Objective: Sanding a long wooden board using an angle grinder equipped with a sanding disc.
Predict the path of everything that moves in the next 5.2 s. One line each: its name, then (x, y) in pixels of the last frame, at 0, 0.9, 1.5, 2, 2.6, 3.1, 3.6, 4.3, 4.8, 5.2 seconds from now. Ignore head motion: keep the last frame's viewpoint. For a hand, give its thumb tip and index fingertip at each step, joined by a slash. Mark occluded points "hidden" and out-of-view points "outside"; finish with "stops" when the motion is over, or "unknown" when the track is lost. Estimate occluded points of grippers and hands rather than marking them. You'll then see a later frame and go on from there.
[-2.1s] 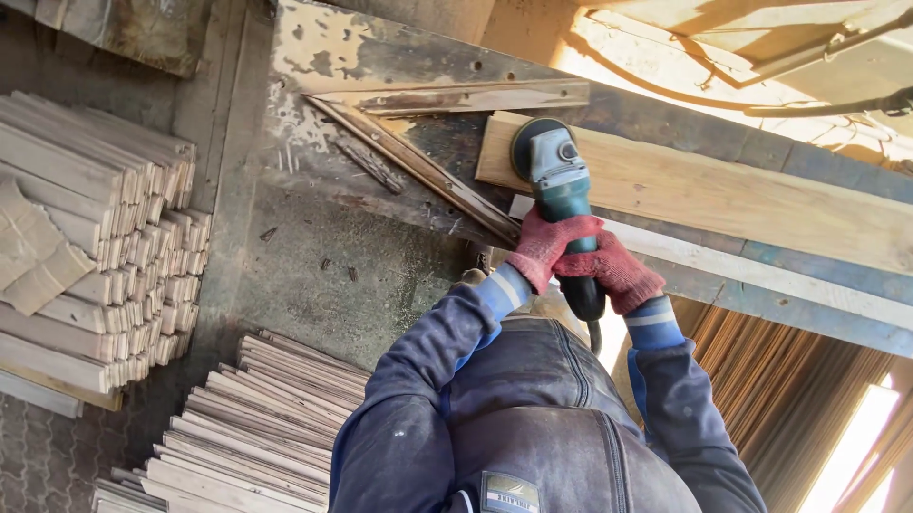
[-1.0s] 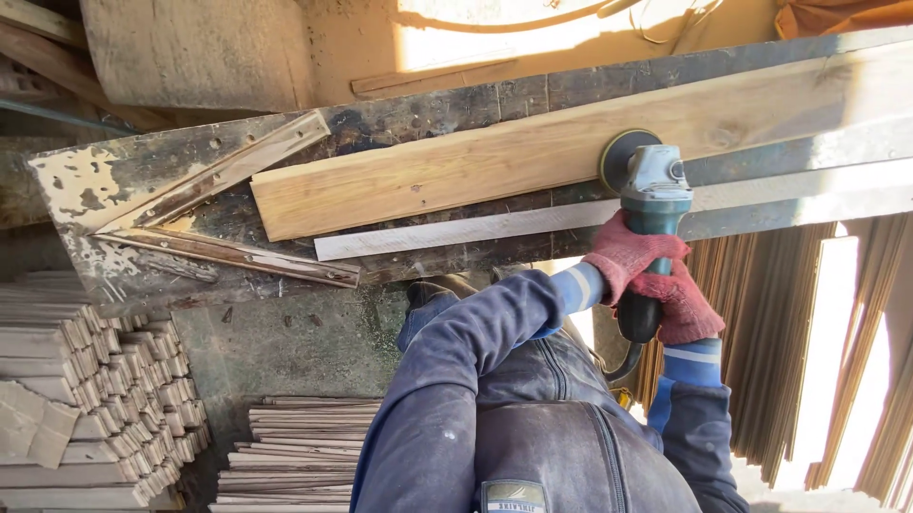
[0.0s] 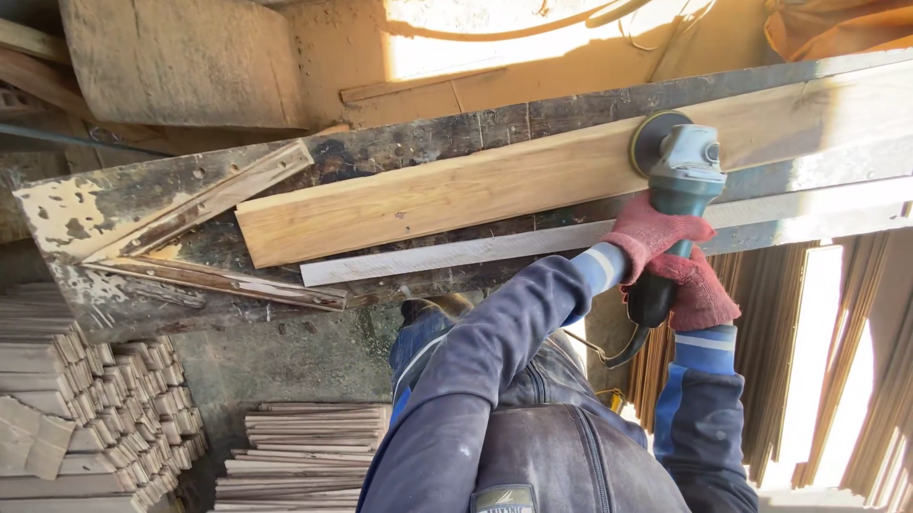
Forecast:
teal angle grinder with sanding disc: (676, 208) (641, 234) (613, 224) (546, 248) (325, 301) (508, 240) (503, 251) (360, 280) (599, 214) (677, 196)
left hand: (703, 230)/(685, 205) (675, 254)/(653, 231) (646, 232)/(627, 215) (574, 256)/(557, 236) (354, 293)/(350, 283) (538, 243)/(529, 227) (527, 254)/(518, 236) (389, 271)/(378, 264) (629, 224)/(607, 209) (707, 206)/(681, 189)
right hand: (639, 259)/(652, 243) (602, 303)/(611, 277) (584, 294)/(594, 264) (526, 318)/(534, 288) (325, 369)/(335, 331) (480, 299)/(491, 275) (478, 314)/(489, 288) (356, 345)/(369, 306) (563, 270)/(578, 245) (638, 252)/(651, 224)

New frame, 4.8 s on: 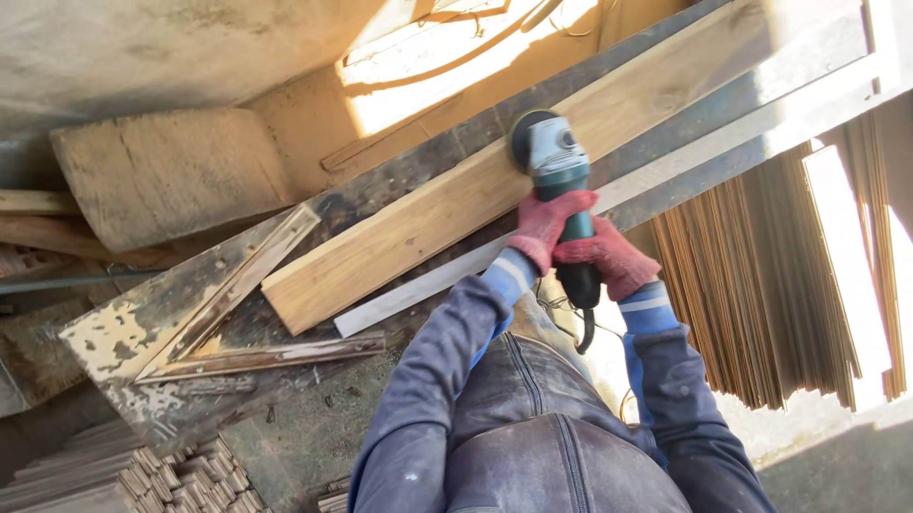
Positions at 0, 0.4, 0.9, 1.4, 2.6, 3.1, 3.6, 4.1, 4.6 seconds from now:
teal angle grinder with sanding disc: (564, 195) (629, 157) (513, 197) (651, 140) (332, 356) (544, 198) (666, 150) (512, 234) (359, 335)
left hand: (595, 196)/(572, 188) (661, 157)/(635, 149) (547, 176)/(519, 186) (693, 132)/(655, 131) (351, 339)/(347, 334) (578, 193)/(550, 186) (697, 152)/(668, 143) (541, 225)/(520, 218) (380, 320)/(378, 313)
right hand: (542, 257)/(552, 230) (606, 219)/(612, 190) (524, 259)/(517, 223) (628, 199)/(632, 177) (343, 425)/(348, 379) (538, 261)/(543, 231) (649, 205)/(651, 182) (507, 300)/(511, 275) (369, 401)/(372, 360)

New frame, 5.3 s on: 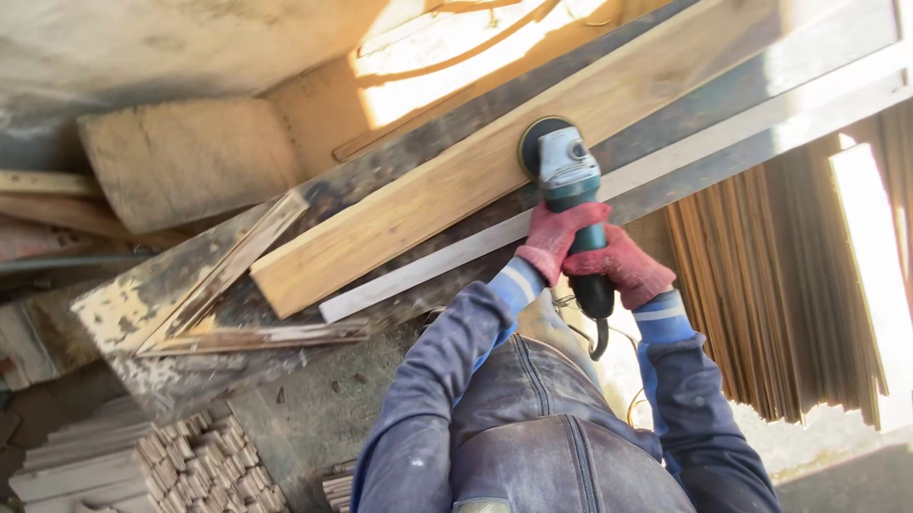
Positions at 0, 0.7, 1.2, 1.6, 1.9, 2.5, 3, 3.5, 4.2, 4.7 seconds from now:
teal angle grinder with sanding disc: (573, 208) (882, 147) (847, 172) (708, 208) (530, 251) (473, 256) (411, 269) (380, 278) (366, 283) (359, 294)
long wide light wooden board: (582, 108) (614, 95) (620, 116) (550, 149) (506, 167) (591, 113) stops
left hand: (609, 205)/(586, 193) (600, 84)/(589, 70) (555, 118)/(533, 93) (306, 270)/(288, 262) (319, 271)/(310, 262) (499, 264)/(494, 243) (457, 269)/(444, 252) (413, 263)/(411, 250) (395, 273)/(389, 263) (382, 280)/(378, 272)
right hand: (556, 271)/(567, 240) (827, 200)/(809, 174) (804, 230)/(786, 197) (692, 275)/(672, 231) (531, 315)/(517, 273) (455, 323)/(460, 286) (414, 346)/(413, 323) (362, 336)/(377, 312) (361, 339)/(371, 316) (357, 343)/(365, 317)

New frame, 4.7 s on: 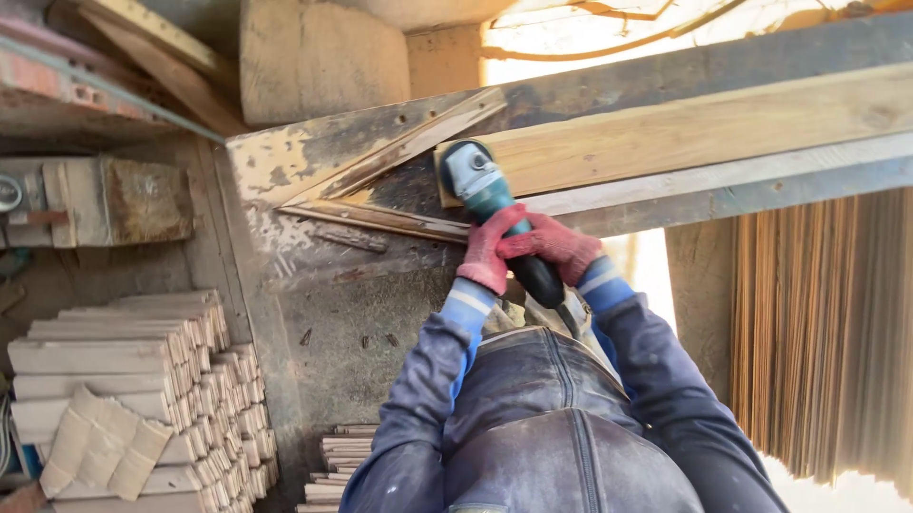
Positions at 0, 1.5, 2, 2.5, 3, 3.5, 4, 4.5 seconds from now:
teal angle grinder with sanding disc: (496, 212) (765, 156) (716, 156) (766, 156) (800, 155) (623, 179) (482, 207) (562, 177)
left hand: (523, 205)/(504, 205) (790, 164)/(760, 158) (739, 161)/(708, 155) (793, 168)/(765, 158) (834, 157)/(797, 153) (667, 178)/(637, 172) (514, 198)/(499, 196) (588, 176)/(563, 172)
right hand: (494, 252)/(499, 233) (761, 182)/(759, 173) (721, 190)/(718, 179) (764, 180)/(761, 172) (795, 175)/(796, 169) (613, 208)/(618, 192) (482, 247)/(486, 233) (560, 212)/(562, 199)

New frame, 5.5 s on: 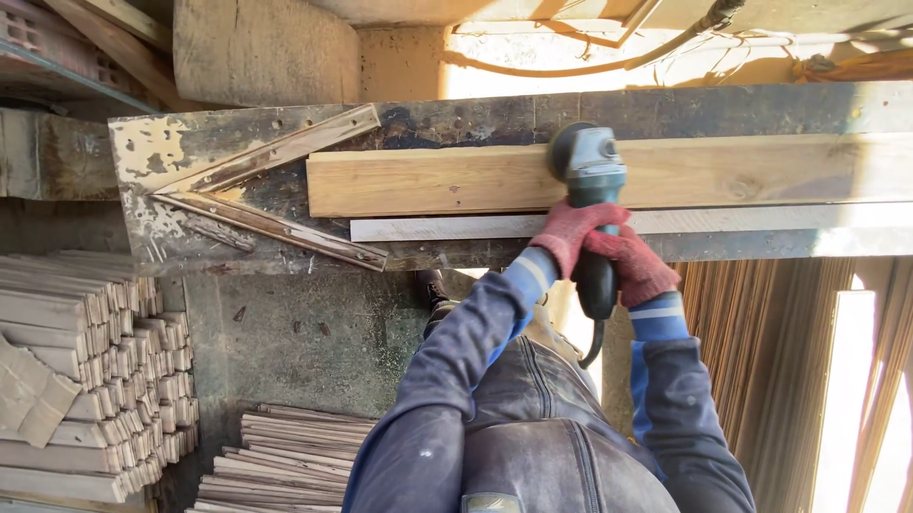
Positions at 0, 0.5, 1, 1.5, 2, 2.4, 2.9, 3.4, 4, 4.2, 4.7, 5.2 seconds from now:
teal angle grinder with sanding disc: (593, 207) (665, 210) (638, 218) (652, 218) (546, 220) (439, 222) (357, 223) (494, 210) (711, 226) (695, 222) (527, 225) (387, 233)
left hand: (627, 214)/(612, 202) (690, 213)/(672, 202) (670, 227)/(647, 212) (684, 228)/(665, 214) (573, 223)/(559, 213) (468, 218)/(462, 209) (387, 218)/(385, 210) (519, 216)/(508, 201) (737, 238)/(719, 224) (723, 235)/(704, 219) (561, 231)/(548, 217) (413, 230)/(412, 222)
right hand: (576, 232)/(578, 226) (645, 230)/(649, 224) (618, 249)/(626, 236) (629, 243)/(638, 235) (529, 251)/(542, 235) (422, 258)/(437, 240) (327, 268)/(354, 247) (468, 238)/(487, 227) (690, 243)/(695, 238) (670, 239)/(678, 236) (513, 255)/(524, 242) (378, 272)/(391, 255)

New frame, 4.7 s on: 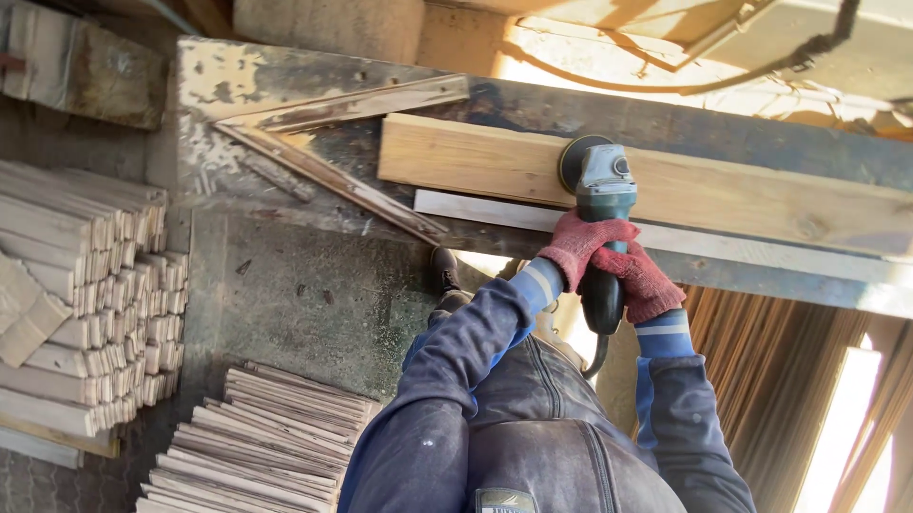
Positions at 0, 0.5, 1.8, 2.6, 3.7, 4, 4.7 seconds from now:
teal angle grinder with sanding disc: (602, 221) (458, 201) (758, 267) (529, 224) (613, 247) (646, 261) (676, 273)
left hand: (641, 233)/(622, 217) (489, 204)/(482, 195) (786, 290)/(761, 270) (564, 231)/(548, 215) (639, 269)/(627, 249) (678, 282)/(663, 257) (707, 296)/(692, 270)
right hand: (586, 248)/(593, 237) (444, 240)/(456, 225) (738, 282)/(741, 278) (512, 253)/(529, 241) (592, 276)/(606, 268) (622, 290)/(634, 275) (654, 301)/(664, 285)

